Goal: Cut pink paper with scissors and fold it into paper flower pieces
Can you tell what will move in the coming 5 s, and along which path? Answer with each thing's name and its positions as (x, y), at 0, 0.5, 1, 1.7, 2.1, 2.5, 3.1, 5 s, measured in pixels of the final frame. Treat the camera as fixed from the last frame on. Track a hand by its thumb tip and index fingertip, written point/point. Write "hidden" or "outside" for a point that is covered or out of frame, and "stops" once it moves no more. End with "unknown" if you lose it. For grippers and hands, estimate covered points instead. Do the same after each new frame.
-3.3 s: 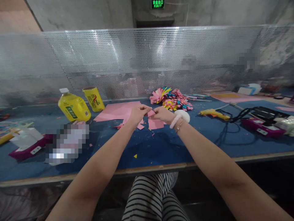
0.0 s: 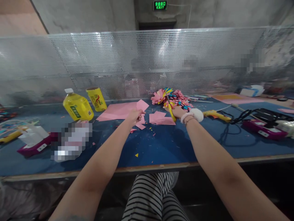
yellow-handled scissors: (171, 112) (163, 116) (160, 115) (160, 115) (160, 115) (159, 115) (160, 114) hidden
small folded pink paper piece: (142, 106) (140, 102) (143, 99) (144, 100) (144, 99) (144, 99) (144, 98) (146, 100)
left hand: (144, 111)/(142, 111) (142, 107)/(139, 106) (144, 106)/(142, 105) (145, 107)/(143, 104) (146, 106)/(144, 105) (146, 106)/(144, 104) (146, 106)/(143, 104) (147, 105)/(145, 106)
right hand: (164, 109)/(167, 112) (155, 111)/(157, 116) (152, 113)/(155, 119) (152, 111)/(155, 119) (152, 111)/(155, 119) (151, 111)/(156, 119) (151, 111)/(158, 119) unknown

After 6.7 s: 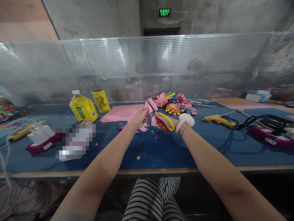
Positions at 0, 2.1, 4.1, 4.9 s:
yellow-handled scissors: (161, 118) (169, 123) (163, 119) (163, 118)
small folded pink paper piece: (149, 106) (150, 113) (146, 108) (145, 108)
right hand: (154, 115)/(156, 123) (165, 121)/(171, 119) (157, 114)/(160, 124) (157, 119)/(156, 119)

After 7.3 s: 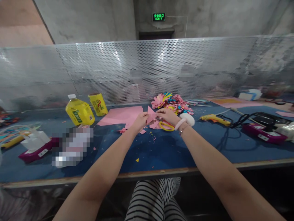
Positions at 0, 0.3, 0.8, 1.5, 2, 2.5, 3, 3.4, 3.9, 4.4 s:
right hand: (156, 115)/(155, 116) (155, 116)/(156, 117) (154, 116)/(156, 118) (154, 115)/(158, 117) (156, 110)/(159, 114) (158, 109)/(159, 110) (157, 113)/(157, 115) (156, 114)/(155, 117) (156, 114)/(154, 114) (155, 115)/(153, 113)

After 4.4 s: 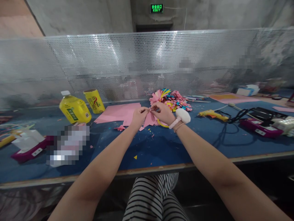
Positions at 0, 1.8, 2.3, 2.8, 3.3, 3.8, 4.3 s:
small folded pink paper piece: (149, 117) (145, 114) (137, 112) (142, 113) (144, 116) (131, 120) (130, 122)
left hand: (149, 110)/(151, 111) (142, 105)/(142, 111) (133, 103)/(135, 108) (142, 107)/(141, 112) (142, 109)/(142, 112) (127, 114)/(126, 110) (127, 117)/(128, 113)
right hand: (152, 111)/(151, 110) (152, 110)/(154, 112) (162, 106)/(163, 109) (155, 113)/(157, 114) (157, 116)/(154, 116) (160, 121)/(161, 119) (159, 119)/(167, 118)

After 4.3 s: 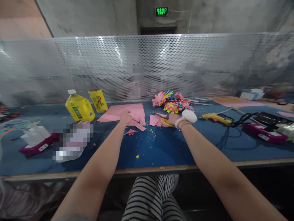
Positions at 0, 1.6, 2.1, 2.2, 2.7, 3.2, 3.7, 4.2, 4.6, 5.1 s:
large notched pink paper sheet: (137, 112) (137, 112) (138, 113) (141, 109) (150, 118) (152, 116) (150, 119) stops
right hand: (161, 120)/(170, 120) (165, 118)/(169, 118) (164, 115)/(167, 117) (161, 111)/(162, 115) (155, 112)/(154, 111) (159, 111)/(159, 110) (156, 114)/(155, 112) (152, 116)/(146, 113) (151, 118)/(145, 114) (153, 111)/(151, 106)

